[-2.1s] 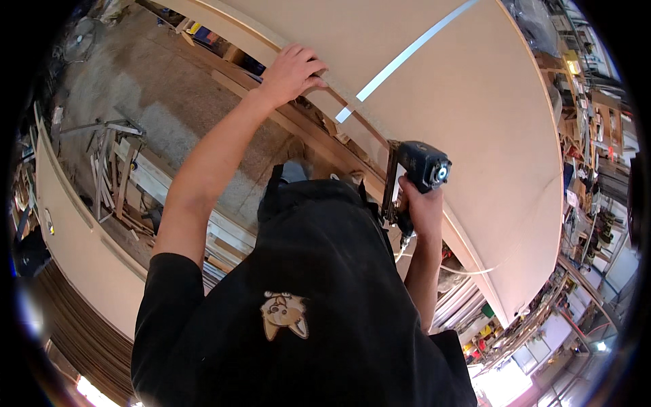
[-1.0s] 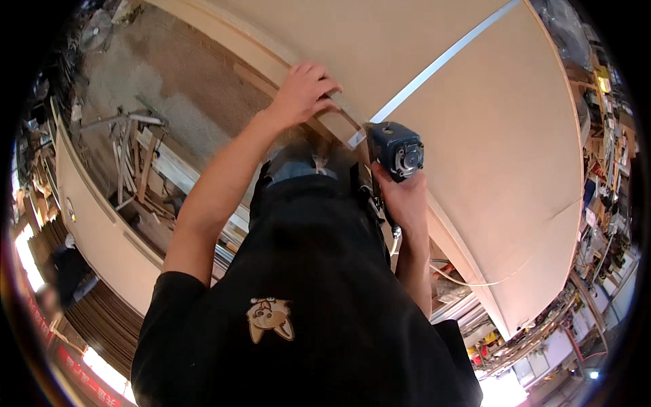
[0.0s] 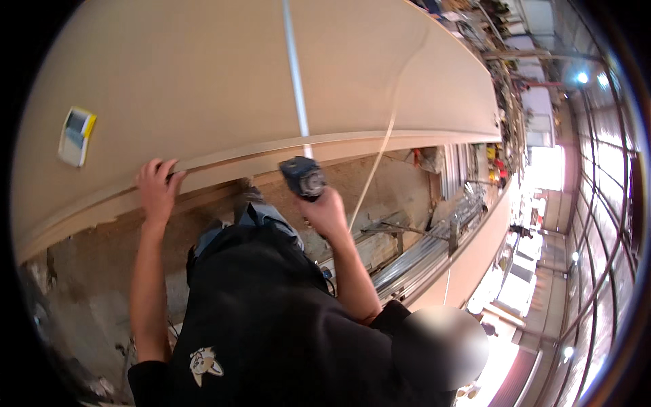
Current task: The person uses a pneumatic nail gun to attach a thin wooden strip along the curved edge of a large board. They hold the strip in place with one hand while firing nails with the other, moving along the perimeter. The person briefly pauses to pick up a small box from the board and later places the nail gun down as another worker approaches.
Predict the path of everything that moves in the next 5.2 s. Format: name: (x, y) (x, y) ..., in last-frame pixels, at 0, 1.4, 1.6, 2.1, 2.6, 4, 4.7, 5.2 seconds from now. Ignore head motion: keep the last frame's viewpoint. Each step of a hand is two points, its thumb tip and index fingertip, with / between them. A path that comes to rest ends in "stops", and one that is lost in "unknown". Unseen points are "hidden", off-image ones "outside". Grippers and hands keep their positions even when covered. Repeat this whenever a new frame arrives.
blue pneumatic nail gun: (303, 180) (323, 156) (314, 163) (232, 158) (219, 125) hidden hidden hidden
left hand: (180, 172)/(170, 161) (188, 167)/(178, 154) (176, 170)/(167, 158) (135, 195)/(123, 181) (63, 220)/(51, 213) (51, 217)/(43, 211) stops
right hand: (295, 197)/(302, 195) (316, 163)/(322, 166) (304, 175)/(311, 176) (235, 183)/(245, 166) (213, 153)/(230, 140) unknown

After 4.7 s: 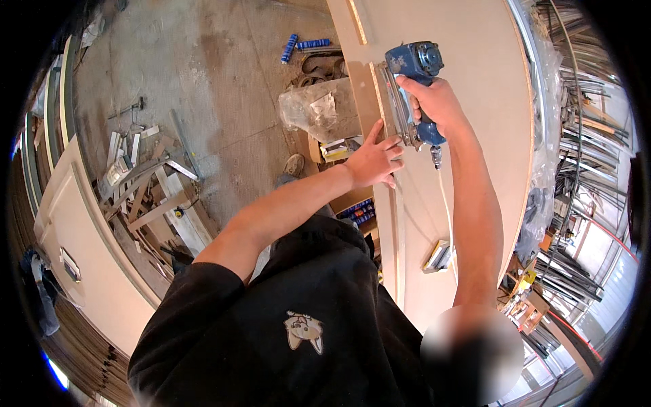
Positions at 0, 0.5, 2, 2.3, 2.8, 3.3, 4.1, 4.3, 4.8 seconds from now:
blue pneumatic nail gun: (414, 73) (414, 73) (415, 90) (417, 113) (436, 297) (369, 368) (389, 351) stops
left hand: (390, 187)/(398, 166) (391, 187)/(398, 167) (366, 74)/(378, 53) (365, 85)/(376, 65) (378, 188)/(391, 178) (384, 251)/(396, 247) (383, 243)/(393, 235) stops
right hand: (398, 78)/(411, 97) (399, 79)/(413, 99) (399, 99)/(412, 117) (402, 121)/(409, 136) (426, 292)/(423, 291) (370, 361)/(363, 362) (388, 347)/(380, 351) (389, 346)/(380, 349) (385, 344)/(381, 345)

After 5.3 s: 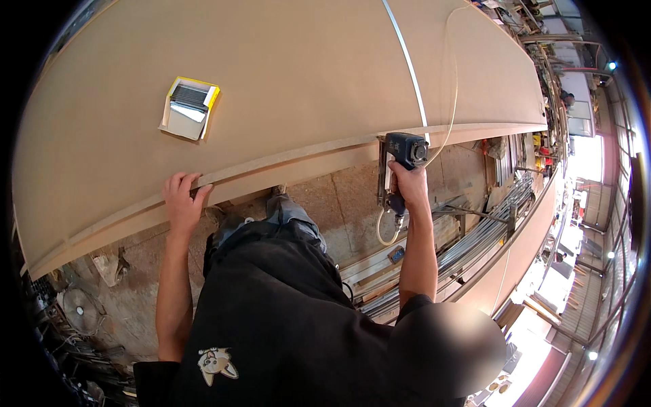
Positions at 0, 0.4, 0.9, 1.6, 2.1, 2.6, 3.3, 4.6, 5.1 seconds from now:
blue pneumatic nail gun: (403, 157) (394, 157) (402, 158) (392, 158) (367, 163) (336, 167) (319, 168) (269, 171) (232, 178)
left hand: (206, 187)/(196, 176) (211, 186)/(200, 176) (262, 195)/(251, 161) (269, 187)/(261, 155) (272, 186)/(263, 156) (274, 188)/(266, 156) (198, 194)/(185, 181) (177, 197)/(162, 189) (176, 197)/(161, 187)
right hand: (390, 162)/(393, 176) (382, 163)/(384, 175) (389, 163)/(390, 172) (380, 165)/(383, 176) (353, 174)/(359, 183) (326, 181)/(333, 187) (309, 184)/(319, 190) (261, 192)/(273, 187) (230, 200)/(235, 191)

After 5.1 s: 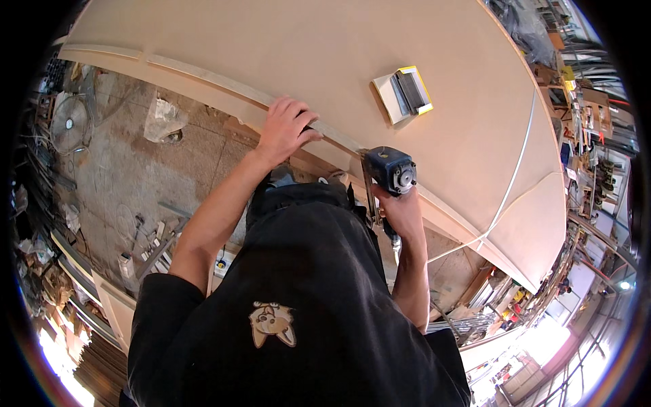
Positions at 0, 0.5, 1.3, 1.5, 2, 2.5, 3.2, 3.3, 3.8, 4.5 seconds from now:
blue pneumatic nail gun: (389, 174) (371, 157) (339, 128) (331, 117) (326, 110) (314, 98) (281, 73) (275, 73) (249, 61) (217, 49)
left hand: (318, 136)/(312, 115) (232, 76)/(226, 73) (157, 96)/(150, 98) (162, 100)/(164, 110) (163, 100)/(164, 107) (164, 100)/(165, 107) stops
right hand: (374, 187)/(378, 183) (358, 172)/(363, 169) (327, 145)/(333, 144) (320, 135)/(327, 131) (315, 128)/(324, 127) (304, 118)/(311, 114) (278, 95)/(283, 95) (273, 91)/(277, 93) (247, 79)/(253, 80) (217, 66)/(225, 68)

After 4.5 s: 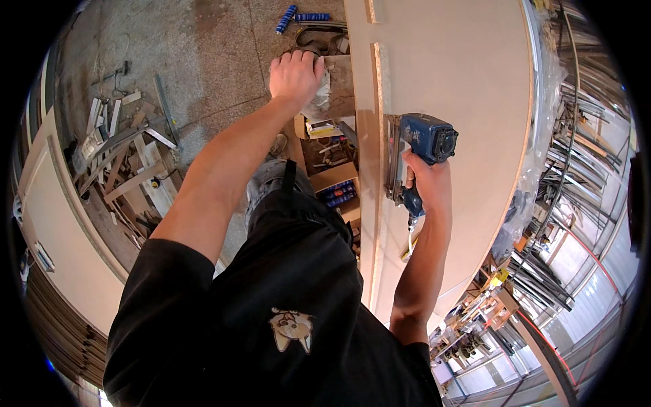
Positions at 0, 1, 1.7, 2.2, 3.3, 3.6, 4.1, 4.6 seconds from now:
blue pneumatic nail gun: (422, 147) (425, 103) (426, 108) (364, 252) (358, 304) (352, 307) (348, 309) (359, 306)
left hand: (320, 60)/(308, 60) (320, 62)/(310, 61) (318, 63)/(308, 63) (298, 50)/(285, 45) (358, 238)/(376, 233) (345, 275)/(364, 271) (351, 242)/(372, 243) (362, 251)/(378, 247)
right hand: (407, 154)/(407, 161) (411, 111)/(413, 124) (411, 118)/(413, 130) (354, 261)/(365, 256) (352, 305)/(349, 302) (348, 307)/(345, 303) (345, 307)/(341, 305) (357, 305)/(349, 303)

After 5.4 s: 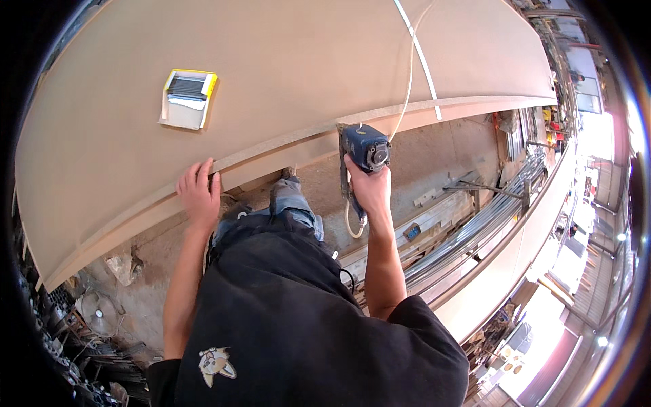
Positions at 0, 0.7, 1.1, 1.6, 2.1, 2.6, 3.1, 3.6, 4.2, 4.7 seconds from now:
blue pneumatic nail gun: (362, 154) (393, 145) (402, 143) (412, 138) (423, 135) (433, 132) (439, 129) (397, 175) (281, 255) (295, 346)
left hand: (216, 175)/(209, 158) (211, 176)/(204, 161) (211, 176)/(204, 160) (210, 177)/(202, 161) (208, 177)/(200, 162) (207, 178)/(199, 163) (206, 179)/(198, 164) (212, 175)/(204, 159) (246, 173)/(254, 141) (265, 251)/(295, 248)
right hand: (347, 159)/(352, 163) (379, 146)/(379, 147) (387, 142)/(386, 149) (398, 138)/(399, 147) (409, 134)/(410, 144) (421, 130)/(420, 137) (427, 128)/(429, 139) (381, 181)/(385, 180) (272, 269)/(302, 256) (286, 341)/(297, 339)

